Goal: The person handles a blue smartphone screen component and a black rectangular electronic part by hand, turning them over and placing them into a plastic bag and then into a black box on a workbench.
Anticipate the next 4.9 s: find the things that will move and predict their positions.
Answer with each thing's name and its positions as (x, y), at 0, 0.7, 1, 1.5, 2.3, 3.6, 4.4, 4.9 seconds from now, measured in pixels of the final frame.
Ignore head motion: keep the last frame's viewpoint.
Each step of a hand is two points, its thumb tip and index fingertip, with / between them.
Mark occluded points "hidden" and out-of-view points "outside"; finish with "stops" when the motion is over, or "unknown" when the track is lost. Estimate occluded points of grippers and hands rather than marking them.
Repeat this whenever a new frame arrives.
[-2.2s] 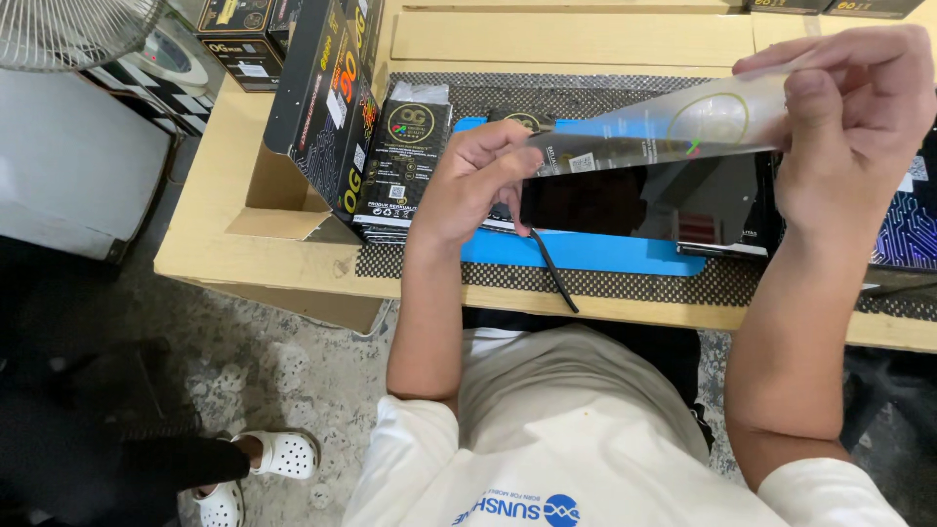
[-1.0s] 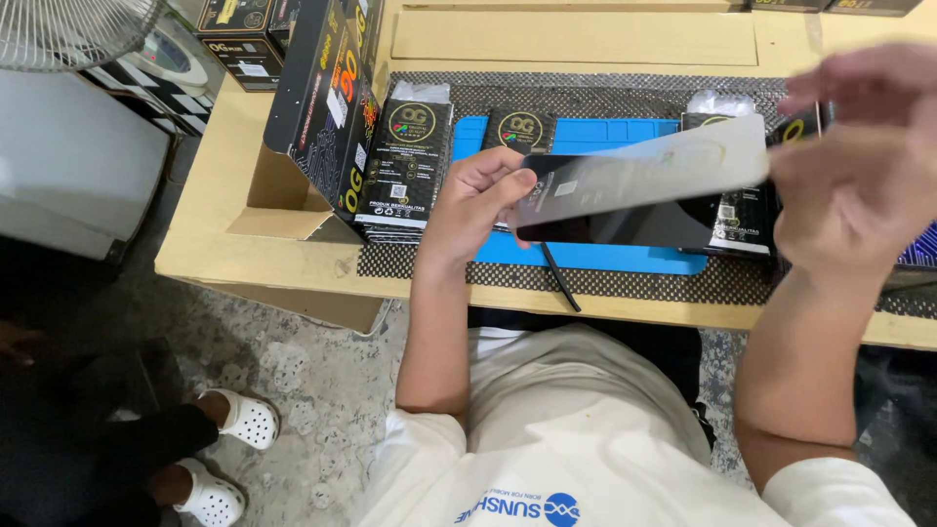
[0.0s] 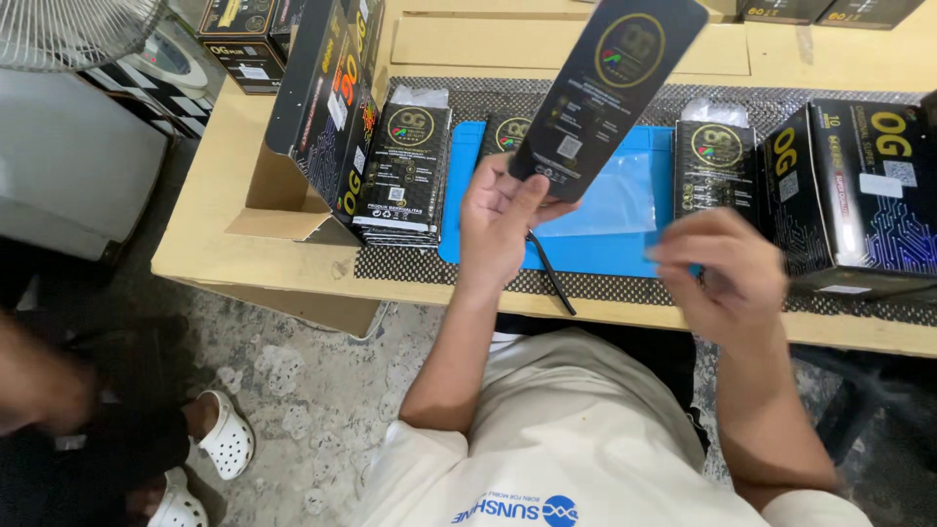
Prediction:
phone screen panel with blue backing film: (606, 97) (597, 146) (588, 146) (594, 137) (612, 152) (613, 156) (627, 166) (587, 189)
clear screen protector with OG logo: (608, 95) (597, 143) (588, 145) (594, 136) (612, 150) (613, 155) (627, 165) (587, 187)
left hand: (541, 181)/(531, 164) (572, 236)/(557, 223) (565, 232)/(551, 222) (572, 228)/(556, 214) (586, 236)/(569, 220) (582, 240)/(565, 231) (578, 230)/(563, 200) (551, 159)/(557, 145)
right hand: (659, 260)/(657, 257) (638, 192)/(610, 142) (702, 126)/(691, 61) (583, 223)/(585, 189) (609, 194)/(602, 187) (672, 94)/(652, 108) (603, 220)/(601, 203) (583, 229)/(586, 230)

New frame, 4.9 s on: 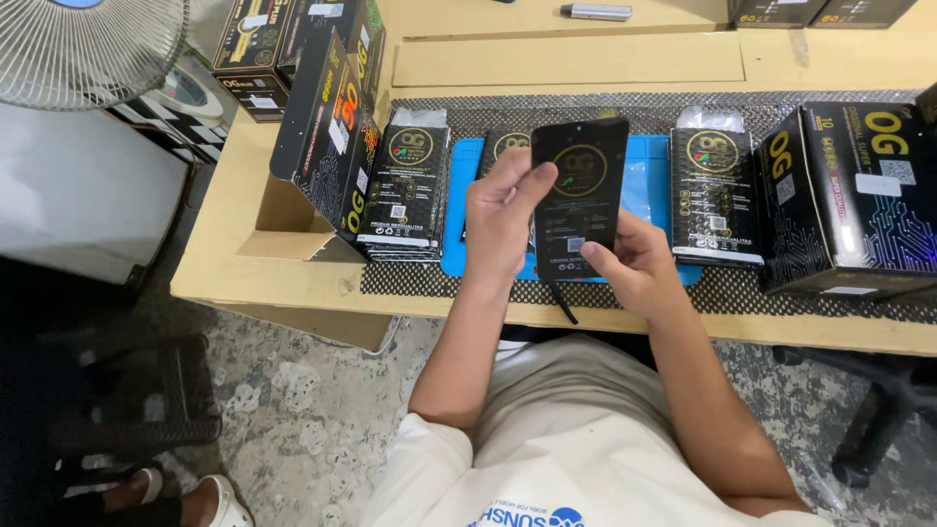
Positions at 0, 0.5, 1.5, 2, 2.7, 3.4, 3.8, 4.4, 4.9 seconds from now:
phone screen panel with blue backing film: (578, 199) (582, 200) (626, 161) (563, 144) (552, 149) (576, 155) (579, 157) (573, 155) (569, 152)
clear screen protector with OG logo: (578, 198) (582, 199) (626, 159) hidden hidden hidden hidden hidden hidden
left hand: (542, 172)/(547, 157) (555, 144)/(550, 97) (582, 198)/(577, 160) (568, 199)/(579, 161) (558, 255)/(568, 159) (572, 264)/(575, 173) (574, 219)/(586, 164) (584, 225)/(590, 163) (567, 213)/(583, 155)
right hand: (576, 238)/(578, 240) (578, 241)/(578, 236) (605, 220)/(614, 179) (563, 241)/(594, 188) (572, 255)/(572, 266) (601, 261)/(664, 193) (604, 252)/(680, 182) (567, 258)/(674, 169) (620, 242)/(670, 184)

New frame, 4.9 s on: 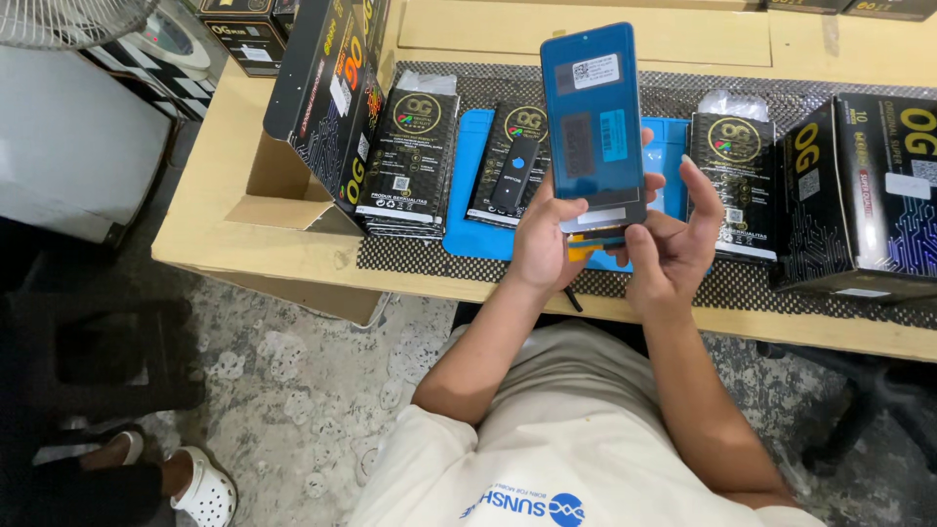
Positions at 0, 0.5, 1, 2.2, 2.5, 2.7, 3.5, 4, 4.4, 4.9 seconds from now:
phone screen panel with blue backing film: (593, 129) (581, 126) (577, 125) (599, 128) (599, 132) (593, 128) (607, 141) (605, 122) (611, 146) (608, 140)
left hand: (588, 195)/(610, 133) (579, 200)/(593, 127) (569, 189)/(591, 126) (613, 226)/(606, 150) (601, 207)/(605, 144) (590, 194)/(594, 145) (625, 197)/(608, 147) (632, 195)/(603, 143) (624, 203)/(605, 146) (594, 179)/(615, 153)
right hand: (636, 229)/(696, 171) (654, 227)/(668, 199) (624, 224)/(628, 217) (648, 235)/(647, 216) (653, 227)/(650, 207) (628, 229)/(647, 194) (631, 220)/(670, 160) (671, 211)/(682, 167) (605, 237)/(682, 157) (614, 243)/(647, 184)

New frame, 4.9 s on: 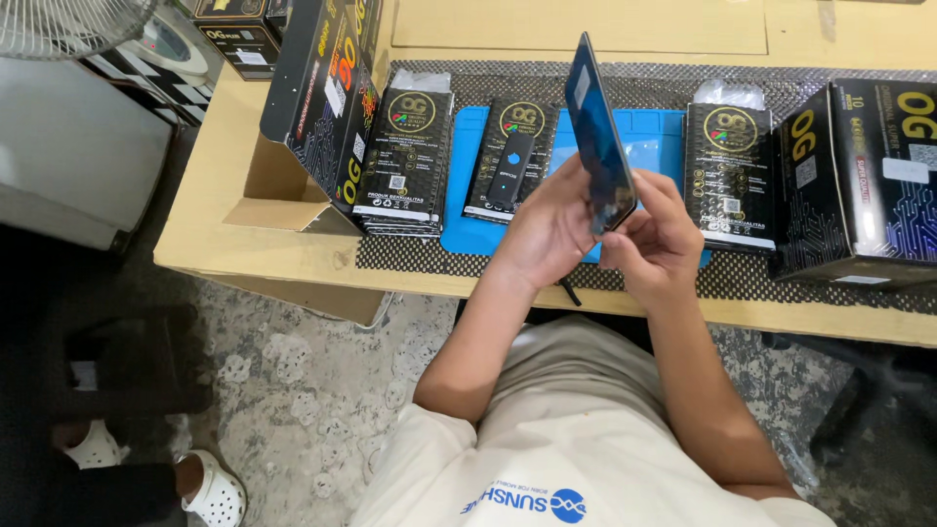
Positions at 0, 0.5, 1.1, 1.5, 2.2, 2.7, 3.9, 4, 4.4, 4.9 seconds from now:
phone screen panel with blue backing film: (599, 135) (604, 139) (613, 177) (618, 190) (628, 208) (622, 241) (615, 159) (604, 169) (630, 211) (627, 177)
left hand: (586, 174)/(607, 147) (593, 191)/(611, 149) (595, 206)/(617, 161) (599, 216)/(626, 162) (609, 207)/(647, 156) (589, 201)/(657, 166) (593, 267)/(496, 107) (629, 262)/(543, 103) (610, 224)/(618, 159) (648, 278)/(652, 185)
right hand: (608, 237)/(638, 177) (628, 250)/(633, 190) (623, 260)/(632, 192) (620, 228)/(644, 149) (644, 240)/(660, 116) (617, 314)/(626, 173) (669, 195)/(651, 176) (651, 200)/(636, 192) (636, 191)/(603, 203) (623, 179)/(594, 161)

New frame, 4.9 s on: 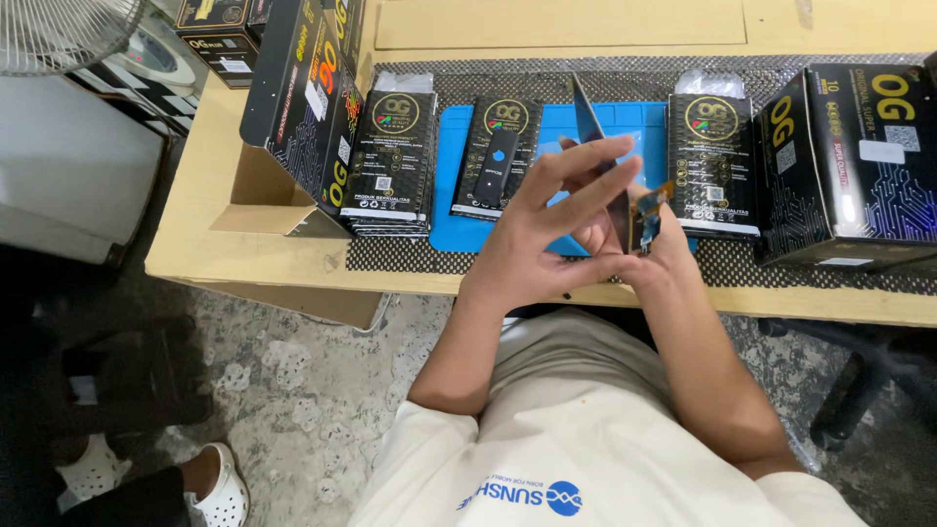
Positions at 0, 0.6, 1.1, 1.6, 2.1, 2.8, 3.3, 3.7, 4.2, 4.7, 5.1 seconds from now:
phone screen panel with blue backing film: (611, 164) (627, 139) (621, 162) (607, 183) (607, 183) (598, 141) (556, 126) (549, 126) (548, 124) (559, 123) (583, 148)
left hand: (634, 262)/(633, 170) (636, 265)/(652, 256) (622, 222)/(643, 220) (624, 198)/(597, 171) (622, 193)/(593, 173) (581, 188)/(586, 148) (548, 168)/(543, 121) (560, 192)/(540, 121) (559, 189)/(537, 114) (564, 194)/(544, 120) (584, 217)/(563, 129)
right hand: (608, 167)/(579, 151) (624, 138)/(600, 103) (616, 148)/(598, 107) (606, 169)/(589, 139) (603, 169)/(589, 142) (640, 130)/(644, 84) (595, 205)/(586, 187) (584, 218)/(570, 185) (579, 219)/(563, 180) (579, 220)/(576, 178) (661, 128)/(618, 122)

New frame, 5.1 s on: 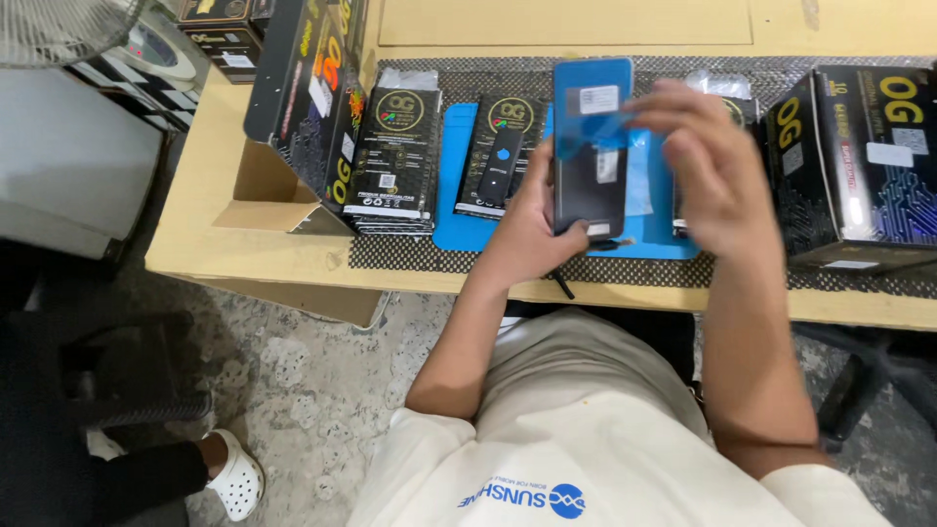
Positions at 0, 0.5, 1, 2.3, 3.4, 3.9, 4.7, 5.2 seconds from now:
phone screen panel with blue backing film: (591, 151) (569, 202) (445, 160) (512, 145) (516, 147) (517, 147) (518, 145) (504, 145)
black rectangular device with strap: hidden hidden hidden (611, 137) (628, 242) (629, 266) (644, 241) (721, 157)
left hand: (590, 220)/(570, 131) (585, 183)/(570, 154) (429, 152)/(396, 143) (457, 152)/(484, 144) (464, 156)/(493, 153) (465, 155)/(477, 142) (468, 151)/(501, 152) (463, 163)/(492, 134)
right hand: (672, 132)/(628, 125) (606, 149)/(570, 163) (562, 181)/(551, 155) (590, 148)/(595, 117) (614, 261)/(636, 235) (636, 283)/(639, 258) (623, 263)/(655, 234) (711, 162)/(748, 151)

